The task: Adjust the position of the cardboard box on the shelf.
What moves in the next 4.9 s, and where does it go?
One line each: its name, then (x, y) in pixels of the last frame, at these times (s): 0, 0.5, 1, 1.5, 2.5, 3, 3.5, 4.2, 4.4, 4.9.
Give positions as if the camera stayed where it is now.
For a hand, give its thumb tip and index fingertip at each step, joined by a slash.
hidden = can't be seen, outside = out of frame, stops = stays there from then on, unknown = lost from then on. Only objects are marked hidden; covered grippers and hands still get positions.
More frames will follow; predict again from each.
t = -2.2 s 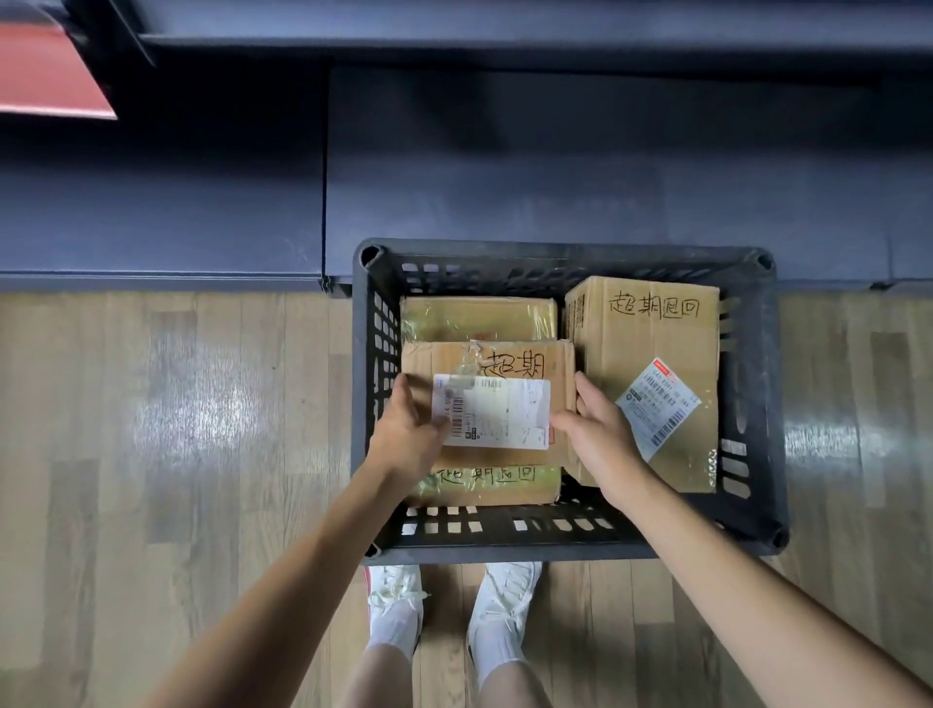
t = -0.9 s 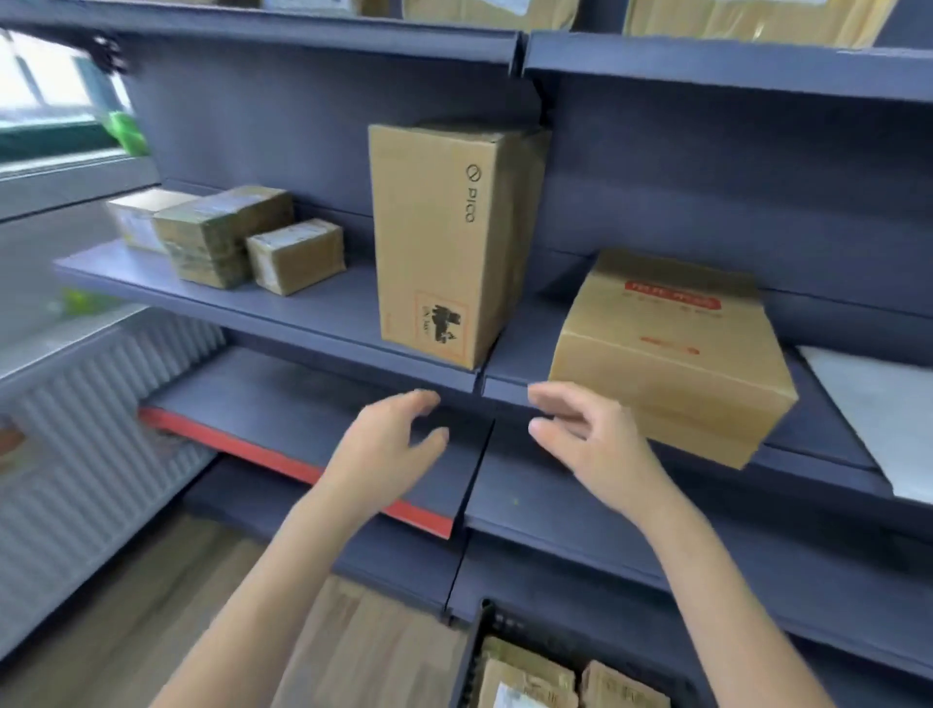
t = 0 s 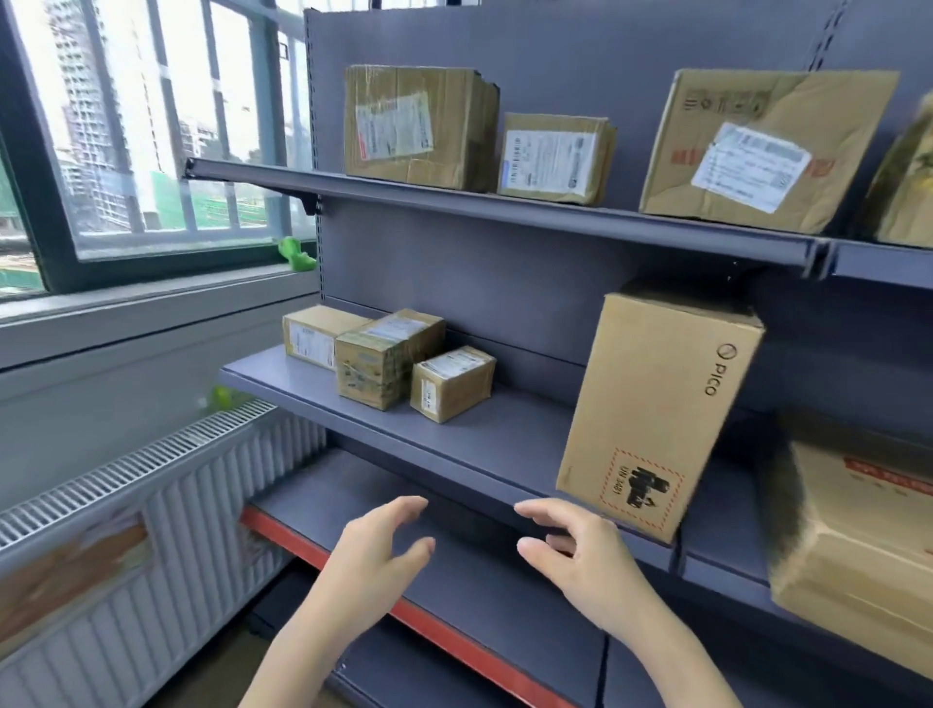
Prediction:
large PICO cardboard box: (659, 412) (659, 412) (649, 410) (650, 410) (622, 425) (625, 383) (624, 414) (569, 417) (568, 415) (555, 413)
left hand: (429, 532)/(429, 488) (505, 448)/(509, 409) (635, 280)/(617, 262) (634, 288)/(626, 271) (564, 350)/(592, 330) (538, 353)/(564, 306) (519, 402)/(536, 334) (544, 373)/(510, 327) (587, 396)/(530, 319) (499, 375)/(499, 317)
right hand: (517, 537)/(507, 506) (616, 451)/(610, 425) (730, 323)/(749, 301) (726, 330)/(747, 309) (690, 393)/(688, 367) (671, 388)/(681, 327) (662, 437)/(691, 347) (548, 472)/(569, 428) (535, 482)/(558, 432) (668, 457)/(694, 422)

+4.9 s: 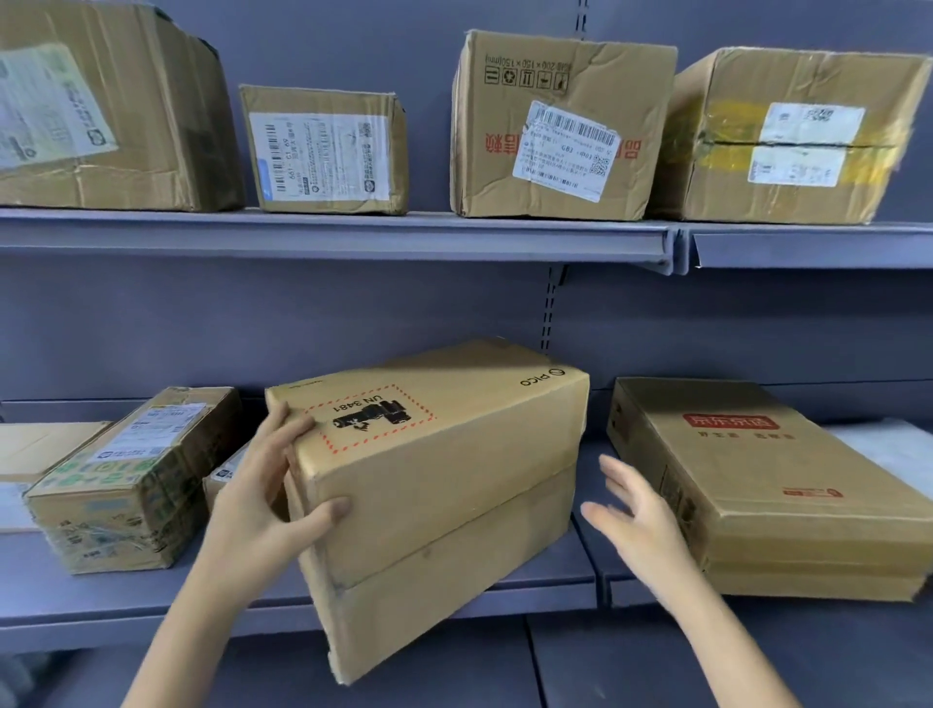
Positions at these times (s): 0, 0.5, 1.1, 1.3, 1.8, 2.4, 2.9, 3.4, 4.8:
large PICO cardboard box: (434, 489) (443, 494) (497, 535) (478, 519) (457, 509) (452, 487) (426, 494) (429, 511) (450, 489)
left hand: (354, 507)/(324, 408) (337, 561)/(330, 526) (373, 524)/(343, 433) (361, 472)/(302, 400) (428, 455)/(304, 408) (553, 545)/(447, 434) (431, 563)/(345, 494) (374, 559)/(336, 507) (381, 474)/(336, 395)
right hand: (580, 503)/(589, 448) (582, 513)/(579, 462) (664, 475)/(653, 440) (641, 468)/(624, 426) (608, 497)/(614, 432) (561, 552)/(549, 484) (610, 497)/(616, 460) (535, 518)/(543, 459) (519, 512)/(594, 382)

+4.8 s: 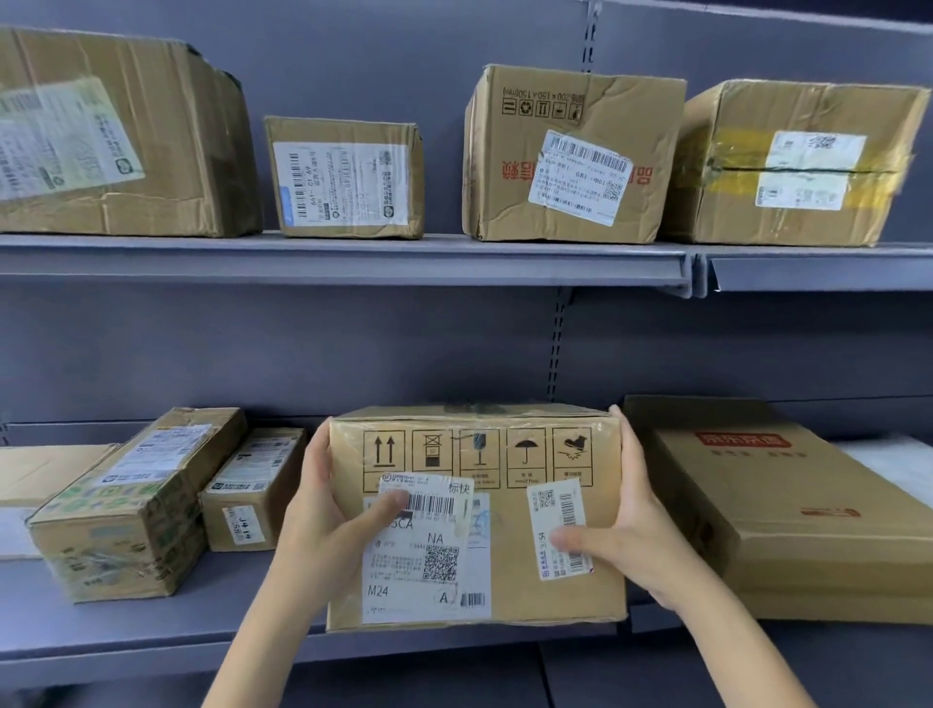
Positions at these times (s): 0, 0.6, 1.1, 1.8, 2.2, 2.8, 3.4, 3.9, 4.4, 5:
large PICO cardboard box: (475, 514) (455, 508) (457, 503) (460, 498) (461, 499) (461, 503) (449, 497) (443, 496) (431, 498) (414, 497)
small narrow cardboard box with white labels: (251, 489) (251, 489) (251, 489) (251, 489) (254, 475) (292, 489) (290, 495) (309, 510) stops
left hand: (405, 499)/(358, 419) (404, 548)/(353, 459) (439, 529)/(428, 439) (316, 498)/(297, 469) (274, 548)/(260, 503) (309, 555)/(295, 534) (307, 491)/(308, 456) (452, 520)/(447, 463) (512, 569)/(487, 506) (680, 540)/(660, 484)
right hand: (544, 536)/(617, 404) (517, 536)/(551, 452) (462, 543)/(461, 439) (511, 542)/(501, 437) (510, 543)/(503, 437) (512, 544)/(504, 442) (509, 536)/(521, 440) (603, 547)/(598, 476) (643, 520)/(631, 455) (841, 529)/(833, 473)

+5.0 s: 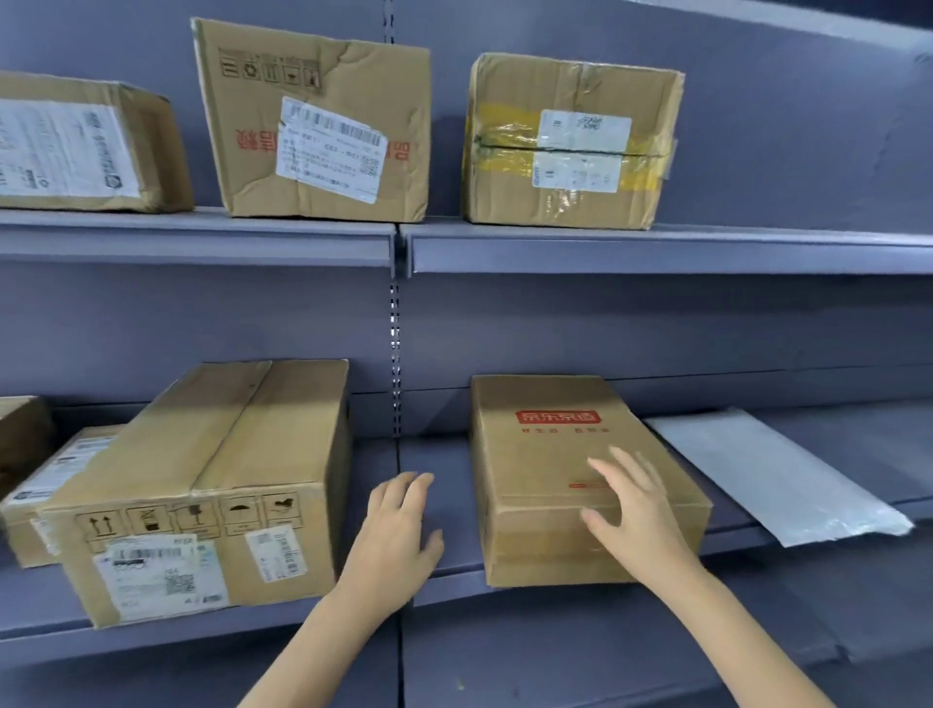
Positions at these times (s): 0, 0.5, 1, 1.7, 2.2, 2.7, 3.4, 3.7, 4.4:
flat cardboard box with red logo: (576, 474) (549, 477) (537, 467) (526, 467) (537, 466) (517, 492) (506, 500) stops
left hand: (435, 518)/(429, 464) (545, 545)/(522, 501) (576, 419)/(565, 356) (585, 547)/(530, 481) (558, 604)/(520, 604) (489, 522)/(444, 484) (460, 527)/(438, 525) (470, 554)/(456, 546) (542, 560)/(458, 565)
right hand: (581, 501)/(588, 448) (664, 537)/(675, 501) (655, 569)/(638, 539) (615, 526)/(643, 453) (632, 466)/(634, 414) (642, 555)/(675, 565) (661, 528)/(641, 535) (655, 537)/(641, 543) (604, 585)/(594, 570)

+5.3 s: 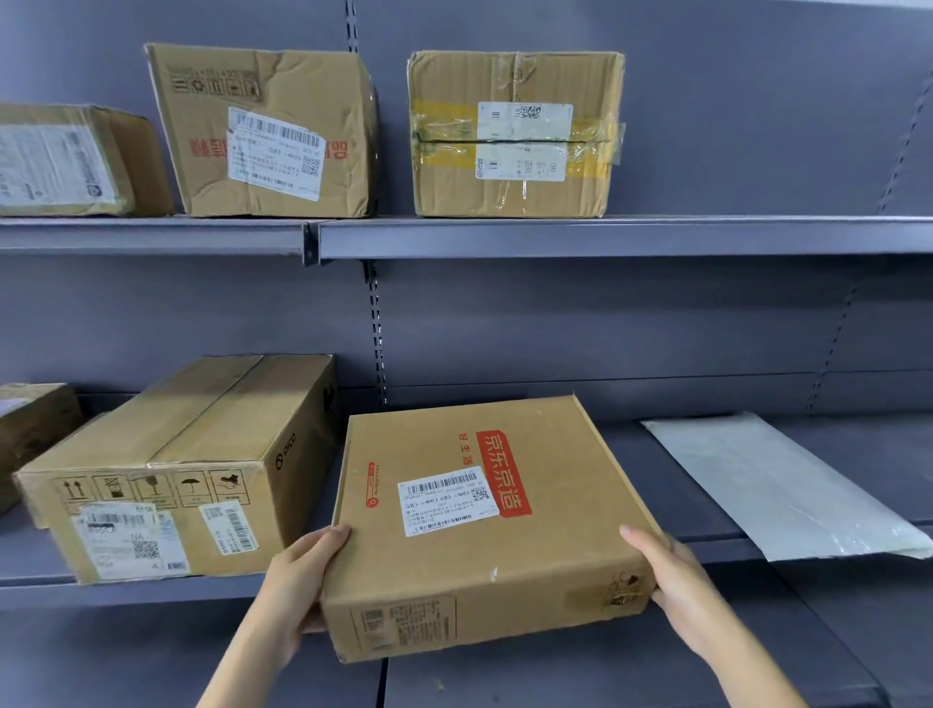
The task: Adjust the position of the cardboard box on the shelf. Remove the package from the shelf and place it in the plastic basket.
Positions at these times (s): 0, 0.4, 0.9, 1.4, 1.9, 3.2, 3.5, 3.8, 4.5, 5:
flat cardboard box with red logo: (488, 518) (496, 480) (483, 441) (480, 446) (480, 416) (468, 393) stops
left hand: (349, 521)/(353, 526) (377, 549)/(357, 472) (374, 522)/(338, 454) (406, 423)/(399, 333) (411, 442)/(398, 359) (501, 444)/(505, 389) (546, 551)/(558, 490) (551, 559)/(554, 511) (555, 615)/(553, 545) (571, 547)/(573, 489)
right hand: (614, 529)/(614, 523) (603, 582)/(618, 523) (589, 521)/(617, 458) (543, 409)/(549, 314) (541, 398)/(547, 329) (605, 433)/(599, 379) (720, 534)/(742, 460) (753, 574)/(771, 494) (792, 541)/(747, 491) (812, 531)/(790, 516)

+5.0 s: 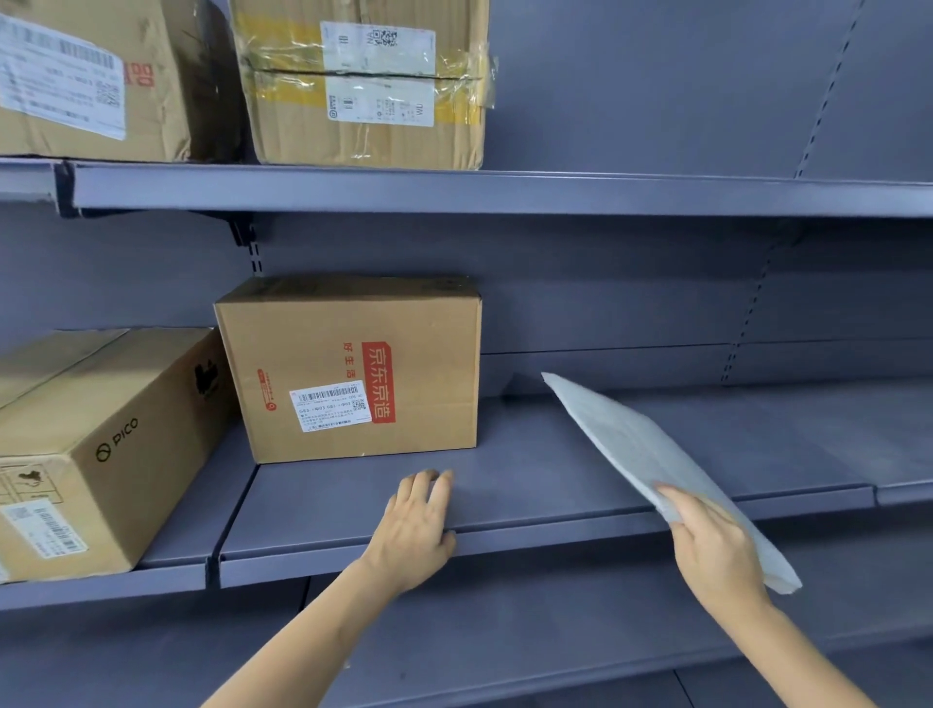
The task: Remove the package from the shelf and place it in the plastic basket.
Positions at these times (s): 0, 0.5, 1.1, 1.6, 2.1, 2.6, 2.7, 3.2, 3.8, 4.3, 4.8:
white padded mailer: (671, 479) (691, 500) (496, 543) (426, 507) (398, 529) (451, 507) (475, 485) (451, 522) (489, 675) outside outside
left hand: (446, 533)/(454, 472) (449, 484)/(397, 414) (378, 539)/(384, 496) (325, 493)/(211, 342) (270, 576)/(286, 487) (285, 514)/(246, 378) (280, 514)/(192, 372) (286, 581)/(285, 515) outside outside outside
right hand: (681, 510)/(665, 495) (891, 432)/(854, 474) (627, 530)/(672, 464) (463, 593)/(482, 565) (528, 546)/(560, 488) (563, 559)/(575, 546) (561, 568)/(578, 537) (556, 642)/(572, 572) outside/(613, 693) outside outside

